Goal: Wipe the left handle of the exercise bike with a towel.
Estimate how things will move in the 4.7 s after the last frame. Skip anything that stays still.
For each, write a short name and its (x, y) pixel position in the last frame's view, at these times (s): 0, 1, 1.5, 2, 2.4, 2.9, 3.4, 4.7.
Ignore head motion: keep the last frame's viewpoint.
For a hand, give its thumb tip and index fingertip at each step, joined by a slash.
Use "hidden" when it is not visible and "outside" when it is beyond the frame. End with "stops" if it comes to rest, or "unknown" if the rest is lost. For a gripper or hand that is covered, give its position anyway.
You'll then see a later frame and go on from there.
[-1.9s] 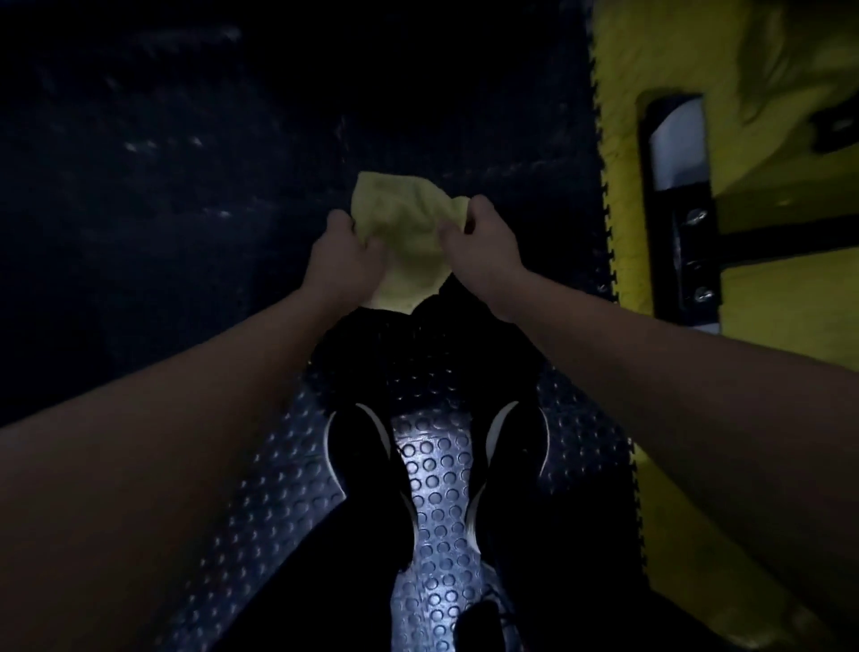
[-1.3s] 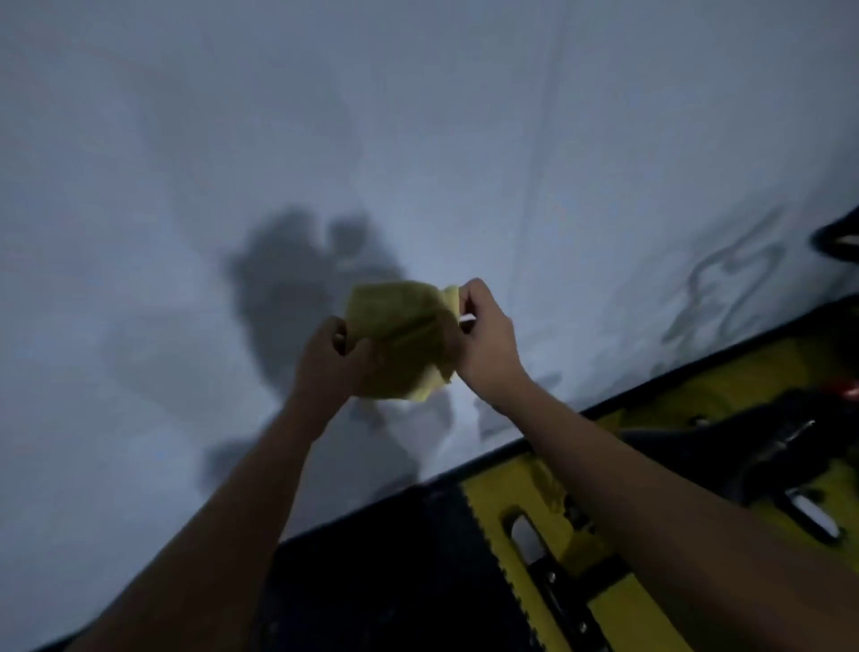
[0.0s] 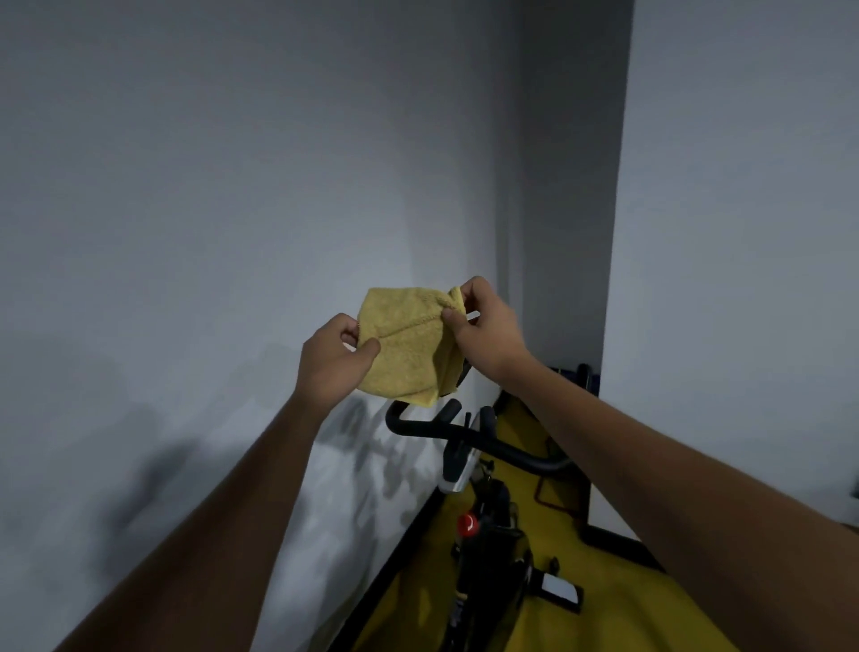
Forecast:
yellow towel: (408, 344) (437, 325) (431, 337) (427, 352) (422, 361) (432, 354) (423, 374) (412, 392)
left hand: (373, 342)/(364, 341) (413, 328)/(409, 329) (417, 330)/(406, 337) (402, 349)/(403, 349) (405, 359)/(404, 350) (432, 343)/(425, 352) (418, 378)/(411, 383) (407, 386)/(397, 390)
right hand: (450, 306)/(459, 306) (460, 308)/(461, 305) (448, 323)/(451, 321) (445, 338)/(447, 327) (440, 348)/(437, 342) (439, 350)/(442, 354) (442, 369)/(453, 367) (439, 372)/(451, 367)

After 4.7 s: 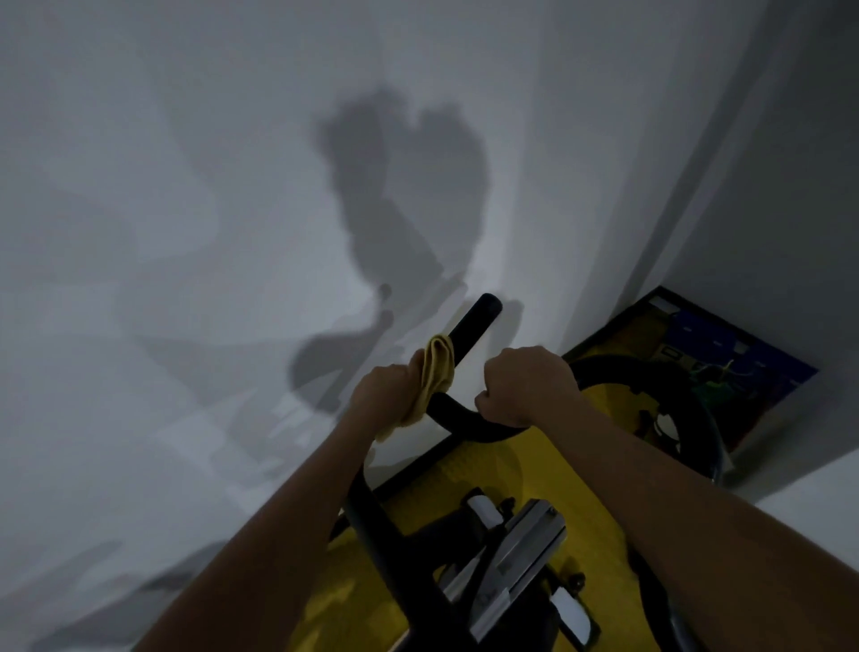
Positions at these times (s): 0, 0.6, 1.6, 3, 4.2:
yellow towel: (428, 379) (385, 422) (474, 330) (373, 441) (365, 441)
left hand: (419, 369)/(405, 362) (375, 407)/(362, 399) (476, 298)/(478, 318) (346, 439)/(337, 429) (363, 451)/(354, 435)

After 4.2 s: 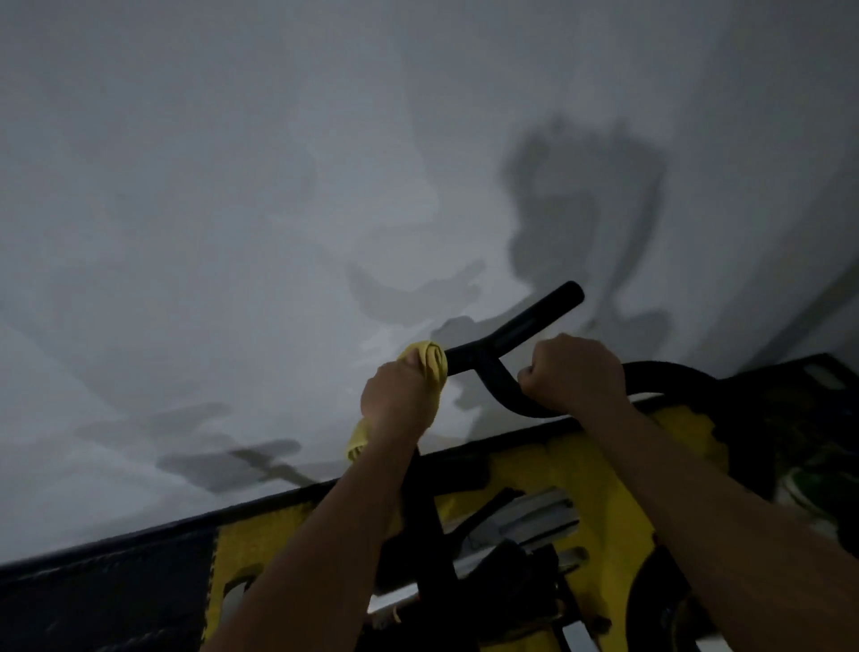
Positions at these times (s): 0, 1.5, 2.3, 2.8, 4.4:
yellow towel: (420, 378) (530, 325) (417, 395) (418, 411) (537, 326)
left hand: (416, 385)/(413, 371) (510, 325)/(500, 290) (401, 386)/(390, 397) (403, 401)/(398, 415) (531, 320)/(533, 303)

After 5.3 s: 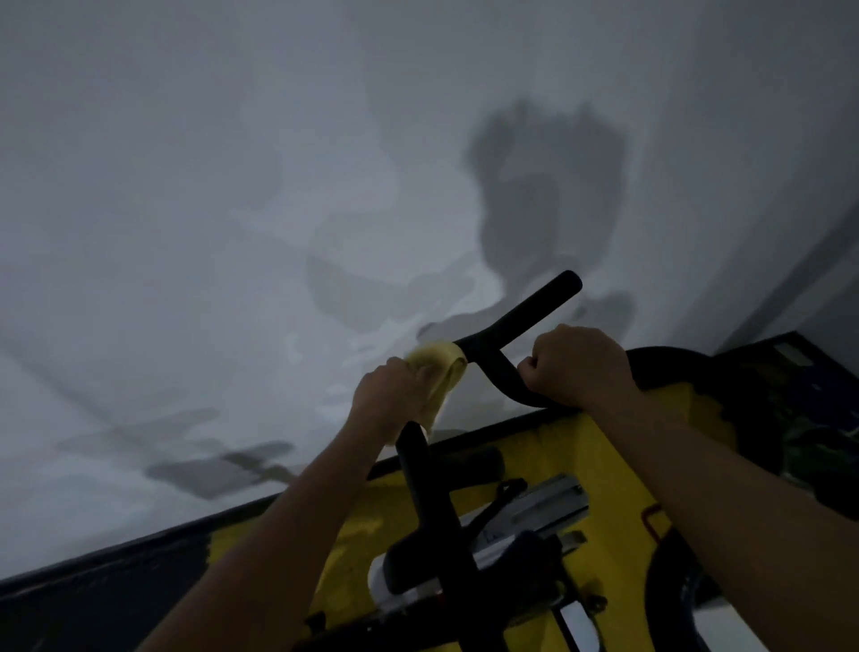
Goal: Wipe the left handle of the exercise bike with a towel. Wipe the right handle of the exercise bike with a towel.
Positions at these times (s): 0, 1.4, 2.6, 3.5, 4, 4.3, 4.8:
yellow towel: (435, 376) (525, 321) (529, 392) (632, 369) (564, 386) (537, 396) (504, 401)
left hand: (436, 366)/(404, 381) (504, 262)/(494, 263) (495, 350)/(487, 333) (539, 331)/(514, 326) (522, 315)/(505, 335) (524, 313)/(504, 339) (527, 309)/(520, 328)
right hand: (527, 351)/(557, 370) (570, 241)/(572, 261) (489, 374)/(516, 366) (611, 394)/(657, 371) (548, 413)/(582, 373) (492, 393)/(538, 379) (480, 369)/(477, 355)

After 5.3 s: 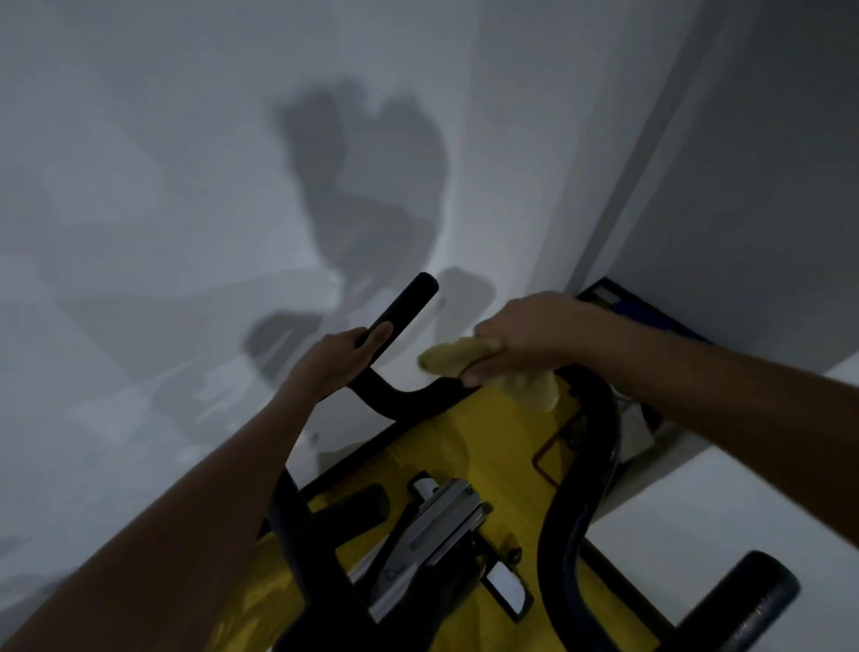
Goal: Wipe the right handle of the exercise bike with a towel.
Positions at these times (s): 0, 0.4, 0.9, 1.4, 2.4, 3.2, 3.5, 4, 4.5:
yellow towel: (486, 366) (466, 373) (376, 391) (382, 397) (384, 396) (382, 398) (429, 390) (425, 394) (369, 401)
left hand: (388, 325)/(373, 358) (382, 325)/(373, 350) (381, 318)/(383, 339) (385, 328)/(350, 367) (374, 328)/(369, 352) stops
right hand: (461, 380)/(488, 359) (432, 379)/(448, 362) (351, 374)/(359, 382) (355, 411)/(391, 383) (351, 404)/(369, 378) (355, 419)/(391, 385) (429, 421)/(440, 370) (396, 418)/(435, 384) (327, 378)/(347, 380)

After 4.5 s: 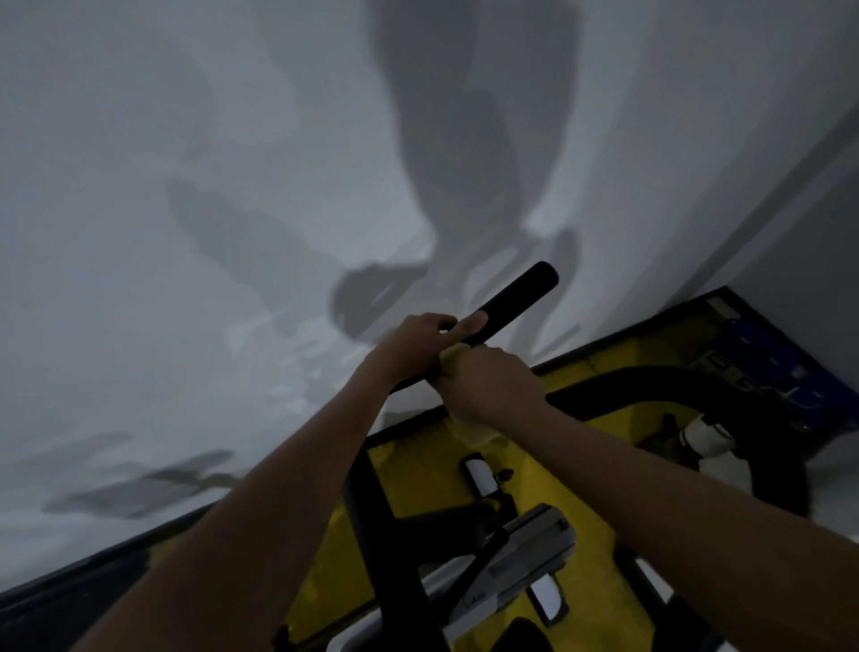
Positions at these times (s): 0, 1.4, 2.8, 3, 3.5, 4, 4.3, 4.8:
yellow towel: (464, 398) (541, 406) (590, 401) (612, 402) (504, 418) (466, 404) (485, 407) (627, 400)
left hand: (486, 317)/(467, 343) (489, 325)/(465, 349) (500, 328)/(461, 360) (498, 327)/(468, 348) (484, 323)/(460, 347) (484, 324)/(454, 350) (490, 331)/(448, 365) (492, 329)/(446, 361)
right hand: (425, 364)/(443, 368) (506, 422)/(554, 398) (577, 442)/(600, 392) (592, 439)/(610, 398) (453, 418)/(510, 411) (414, 377)/(431, 365) (454, 433)/(497, 389) (600, 435)/(621, 395)

